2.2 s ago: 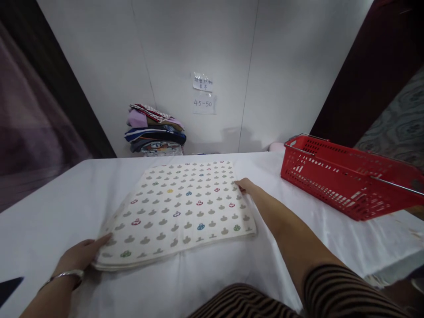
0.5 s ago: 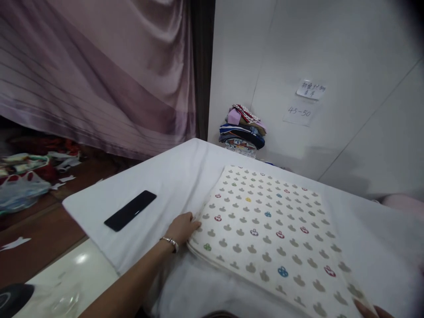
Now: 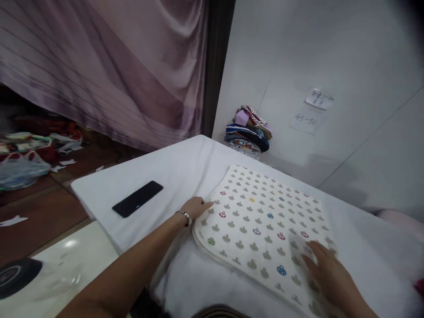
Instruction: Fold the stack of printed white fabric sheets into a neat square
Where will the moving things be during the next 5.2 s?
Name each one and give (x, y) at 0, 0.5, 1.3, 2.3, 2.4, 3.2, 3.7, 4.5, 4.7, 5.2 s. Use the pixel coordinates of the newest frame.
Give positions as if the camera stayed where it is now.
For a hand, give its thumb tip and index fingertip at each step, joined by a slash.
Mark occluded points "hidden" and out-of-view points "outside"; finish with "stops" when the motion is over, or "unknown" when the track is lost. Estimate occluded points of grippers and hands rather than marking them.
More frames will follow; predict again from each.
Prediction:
white fabric with mushroom print: (265, 222) (263, 218) (260, 213) (253, 218) stops
right hand: (307, 257)/(302, 246) (266, 220)/(267, 210) (226, 172)/(229, 175) (230, 174)/(229, 175) (230, 175)/(229, 176) (230, 177)/(227, 177) stops

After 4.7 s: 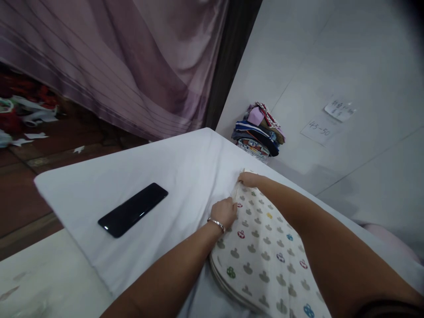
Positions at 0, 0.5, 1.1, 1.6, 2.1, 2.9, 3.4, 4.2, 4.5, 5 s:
white fabric with mushroom print: (276, 240) (276, 240) (269, 236) (267, 232) (268, 232) (268, 232) (272, 231) (271, 229) stops
left hand: (236, 204)/(231, 206) (236, 204)/(232, 206) (223, 199)/(222, 198) (222, 199)/(221, 200) (222, 199)/(220, 200) (223, 198)/(220, 200) (225, 197)/(221, 200) stops
right hand: (243, 183)/(238, 184) (242, 182)/(239, 182) (237, 176)/(235, 176) (243, 172)/(239, 171) (242, 167)/(242, 167) (240, 170)/(243, 166) (259, 183)/(262, 178) (281, 191)/(285, 188) (292, 197)/(297, 195) (309, 208)/(315, 207)

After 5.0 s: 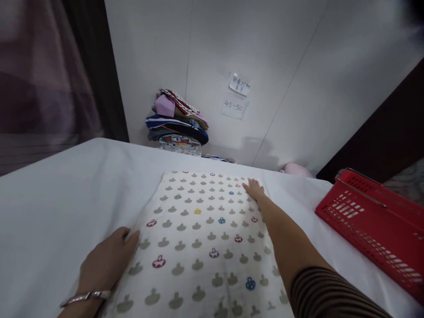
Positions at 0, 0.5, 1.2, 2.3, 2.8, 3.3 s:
white fabric with mushroom print: (209, 231) (211, 234) (220, 243) (224, 263) (224, 261) (226, 266)
left hand: (137, 232)/(133, 241) (137, 235)/(134, 239) (135, 270)/(122, 284) outside outside outside
right hand: (244, 183)/(248, 179) (261, 221)/(263, 212) (289, 315)/(276, 285) outside outside outside

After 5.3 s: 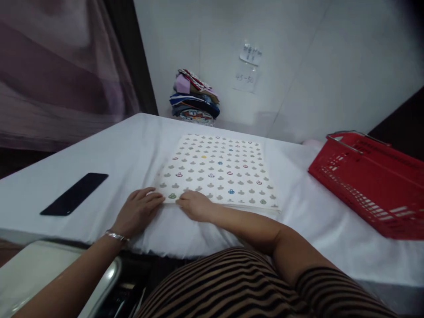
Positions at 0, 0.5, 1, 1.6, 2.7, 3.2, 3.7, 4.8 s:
white fabric with mushroom print: (211, 167) (214, 165) (212, 165) (213, 165) (212, 171) (213, 174) stops
right hand: (177, 207)/(175, 205) (279, 208)/(273, 205) (279, 203)/(280, 208) (280, 205)/(284, 214) (231, 194)/(226, 183) stops

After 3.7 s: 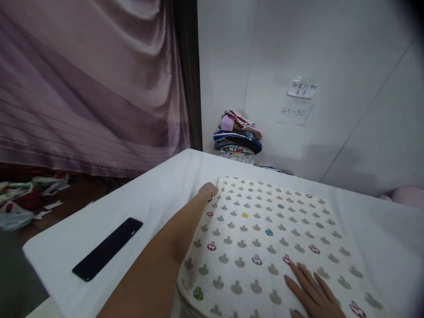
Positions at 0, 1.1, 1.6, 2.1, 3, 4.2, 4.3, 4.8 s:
white fabric with mushroom print: (257, 239) (257, 239) (257, 239) (259, 240) (255, 258) (256, 262) stops
left hand: (217, 191)/(214, 193) (219, 182)/(217, 182) (216, 182)/(212, 177) (218, 178)/(216, 180) (182, 251)/(187, 257) (179, 286)/(184, 274) (180, 279)/(183, 278) (177, 283)/(179, 284)

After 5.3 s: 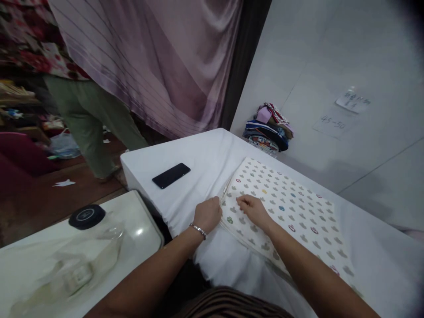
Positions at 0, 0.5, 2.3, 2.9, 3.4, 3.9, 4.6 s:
right hand: (240, 202)/(237, 204) (231, 183)/(232, 180) unknown

